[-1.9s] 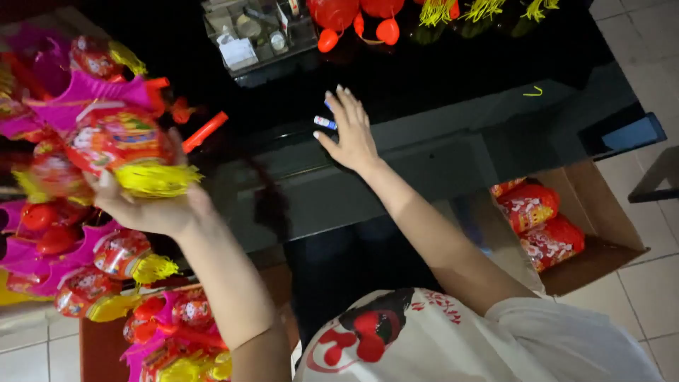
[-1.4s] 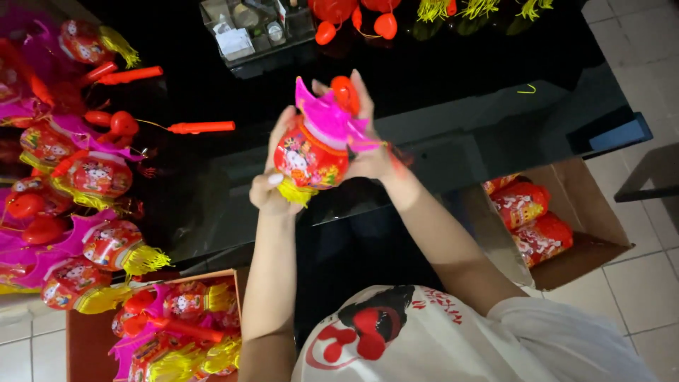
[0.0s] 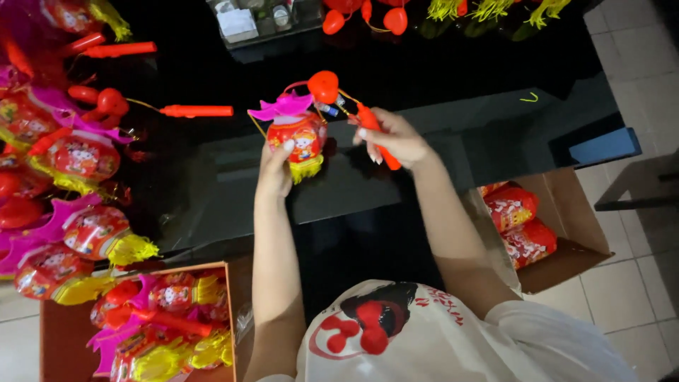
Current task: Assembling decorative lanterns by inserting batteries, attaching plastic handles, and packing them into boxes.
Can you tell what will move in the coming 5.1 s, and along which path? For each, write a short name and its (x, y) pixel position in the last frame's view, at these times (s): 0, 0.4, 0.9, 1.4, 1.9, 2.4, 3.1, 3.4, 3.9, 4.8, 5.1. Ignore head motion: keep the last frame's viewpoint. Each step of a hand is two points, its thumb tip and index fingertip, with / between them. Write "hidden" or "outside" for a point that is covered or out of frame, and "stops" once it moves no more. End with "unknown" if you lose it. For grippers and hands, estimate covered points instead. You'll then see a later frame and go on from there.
red lantern with pink top and yellow tassel: (297, 136) (291, 127) (293, 125) (296, 125) (290, 140) (250, 144) stops
red plastic tube handle: (378, 137) (361, 125) (364, 117) (373, 120) (364, 121) (337, 111) (327, 118) (330, 118) (328, 117) (327, 118) (333, 118)
left hand: (294, 139)/(291, 120) (273, 136)/(280, 121) (278, 142)/(277, 123) (285, 141)/(284, 122) (288, 152)/(275, 140) (316, 159)/(310, 148) (299, 107)/(301, 95) stops
right hand: (358, 133)/(354, 121) (362, 132)/(353, 119) (368, 117)/(360, 109) (377, 115)/(362, 124) (366, 115)/(357, 133) (344, 128)/(339, 111) (346, 130)/(340, 118) (343, 133)/(348, 109) (353, 123)/(345, 115) (350, 123)/(343, 122) (345, 128)/(347, 120)

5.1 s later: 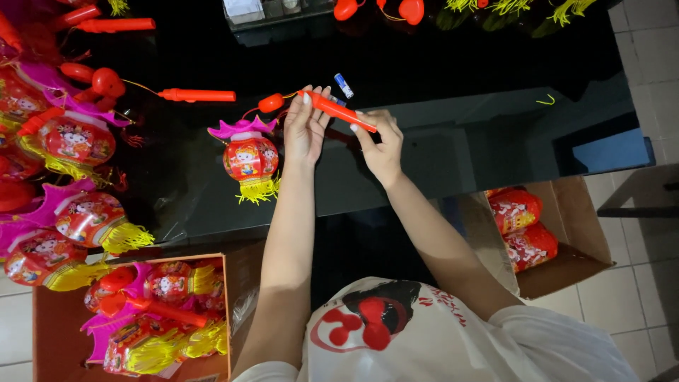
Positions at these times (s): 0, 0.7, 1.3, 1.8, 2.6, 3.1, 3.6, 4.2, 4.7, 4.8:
red plastic tube handle: (342, 112) (313, 118) (320, 128) (332, 126) (331, 127) (333, 125) (334, 126) (341, 120) (325, 125) (333, 125)
blue and white battery: (338, 102) (338, 102) (333, 98) (345, 85) hidden hidden hidden hidden hidden hidden
blue and white battery: (344, 85) (344, 85) (344, 85) (344, 85) (344, 85) (367, 72) (345, 91) (344, 102) hidden hidden
left hand: (307, 98)/(310, 89) (309, 107)/(301, 108) (300, 108)/(309, 112) (317, 111)/(325, 118) (316, 112)/(323, 116) (318, 111)/(326, 117) (322, 111)/(326, 119) (327, 115)/(330, 111) (308, 103)/(311, 95) (316, 104)/(314, 94)
right hand: (353, 124)/(356, 116) (320, 134)/(325, 128) (338, 98)/(338, 71) (351, 87)/(346, 68) (338, 96)/(349, 73) (363, 87)/(358, 80) (339, 103)/(343, 76) (336, 130)/(337, 113) (328, 138)/(325, 125) (329, 134)/(327, 120)

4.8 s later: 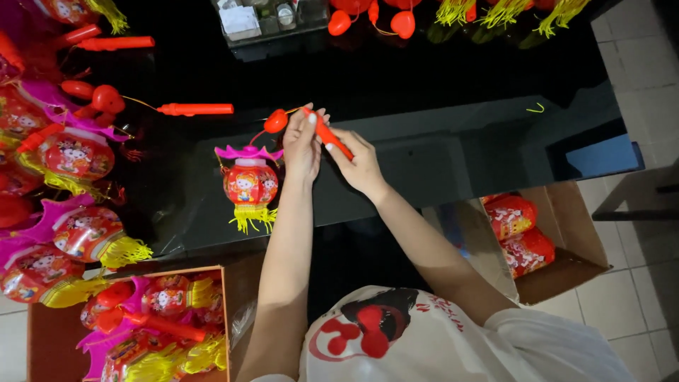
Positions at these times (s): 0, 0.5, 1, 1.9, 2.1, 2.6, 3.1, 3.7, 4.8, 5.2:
red plastic tube handle: (331, 137) (336, 137) (337, 137) (334, 135) (337, 136) (339, 134) (337, 136) (339, 133) (341, 136) (350, 150)
left hand: (314, 116)/(312, 107) (324, 116)/(321, 107) (324, 119)/(321, 112) (315, 113)/(319, 108) (321, 116)/(325, 108) (324, 120)/(324, 107) (325, 122)/(323, 107) (326, 122)/(327, 105) (327, 125)/(329, 108) (328, 133)/(334, 115)
right hand: (327, 145)/(325, 131) (335, 142)/(331, 129) (335, 144)/(339, 126) (332, 144)/(335, 133) (336, 140)/(335, 131) (333, 145)/(344, 132) (336, 142)/(338, 129) (333, 145)/(339, 132) (332, 153)/(338, 128) (353, 134)/(341, 150)

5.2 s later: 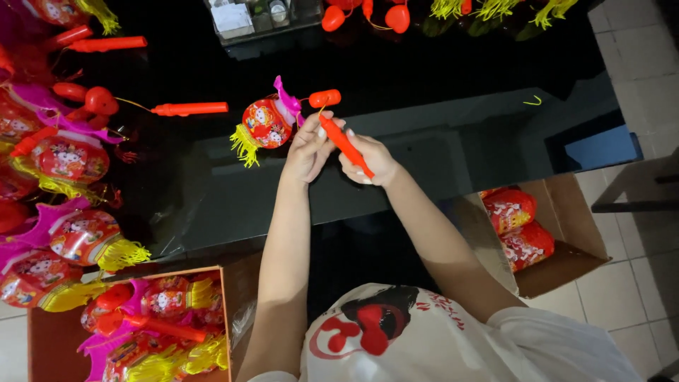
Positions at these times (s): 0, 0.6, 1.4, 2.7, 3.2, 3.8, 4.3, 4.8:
red lantern with pink top and yellow tassel: (267, 122) (267, 122) (308, 123) (321, 122) stops
red plastic tube handle: (347, 147) (352, 140) (364, 121) (358, 123) (367, 120) stops
left hand: (324, 130)/(330, 112) (330, 134)/(327, 112) (308, 129)/(282, 103) (309, 138)/(300, 113) (305, 136)/(300, 114) (301, 135)/(297, 113) (305, 136)/(299, 113) (308, 138)/(300, 113)
right hand: (349, 131)/(338, 147) (358, 133)/(352, 119) (364, 110)/(352, 114) (357, 116)/(348, 119) (367, 109)/(355, 111) (368, 109)/(353, 113) (362, 112)/(351, 124) (366, 108)/(354, 116)

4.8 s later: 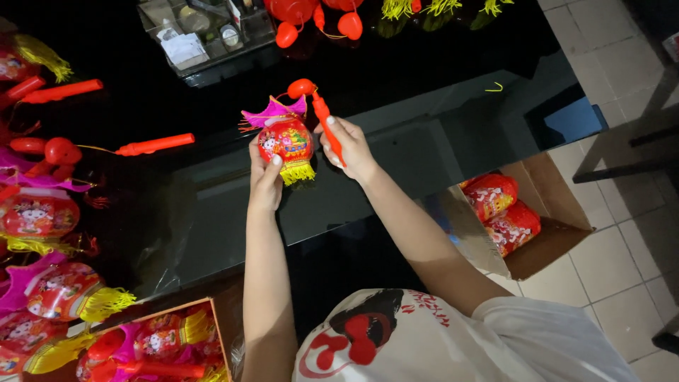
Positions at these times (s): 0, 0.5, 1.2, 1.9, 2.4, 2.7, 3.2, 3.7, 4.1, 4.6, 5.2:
red lantern with pink top and yellow tassel: (284, 141) (286, 141) (301, 149) (303, 169) (304, 165) (295, 159) (229, 156) stops
red plastic tube handle: (331, 132) (328, 127) (337, 142) (337, 158) (335, 156) (341, 139) (329, 148) (331, 147) (315, 144) (309, 142) (310, 140)
left hand: (276, 157)/(266, 133) (277, 157)/(268, 132) (302, 164)/(295, 148) (310, 194)/(304, 171) (313, 189)/(301, 159) (298, 175)/(276, 146) (311, 181)/(286, 168) (302, 129)/(316, 116) (289, 133)/(286, 120) (284, 134)/(280, 122) (286, 135)/(281, 119)
right hand: (329, 119)/(319, 129) (330, 120)/(318, 130) (333, 132)/(322, 131) (350, 186)/(332, 172) (340, 168)/(328, 161) (338, 132)/(327, 125) (326, 136)/(316, 134) (325, 138)/(316, 134) (326, 143)/(317, 153) (328, 140)/(318, 134) (329, 144)/(322, 153)

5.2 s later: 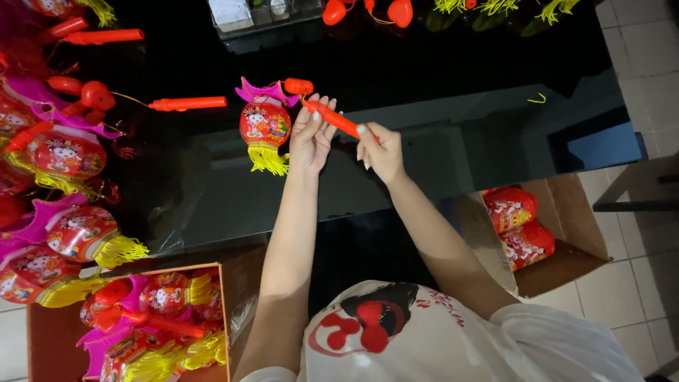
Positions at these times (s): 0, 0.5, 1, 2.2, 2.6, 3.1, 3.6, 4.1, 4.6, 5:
red plastic tube handle: (343, 122) (349, 123) (349, 124) (322, 161) (338, 120) (365, 93) (357, 90) (349, 91) stops
blue and white battery: hidden hidden hidden (313, 125) (325, 131) (327, 132) (319, 129) (333, 128) hidden hidden
left hand: (319, 113)/(317, 96) (320, 113)/(317, 96) (320, 111)/(319, 95) (302, 106)/(313, 98) (328, 104)/(341, 104) (328, 102)/(343, 103) (314, 102)/(326, 100) (316, 104)/(330, 100) (310, 106)/(328, 100) (319, 109)/(325, 95)
right hand: (361, 128)/(353, 137) (352, 133)/(360, 120) (352, 134)/(359, 122) (334, 175)/(317, 174) (331, 111)/(332, 101) (377, 67)/(368, 82) (357, 108)/(358, 93) (330, 132)/(325, 111) (377, 105)/(374, 77) (376, 112)/(375, 84)

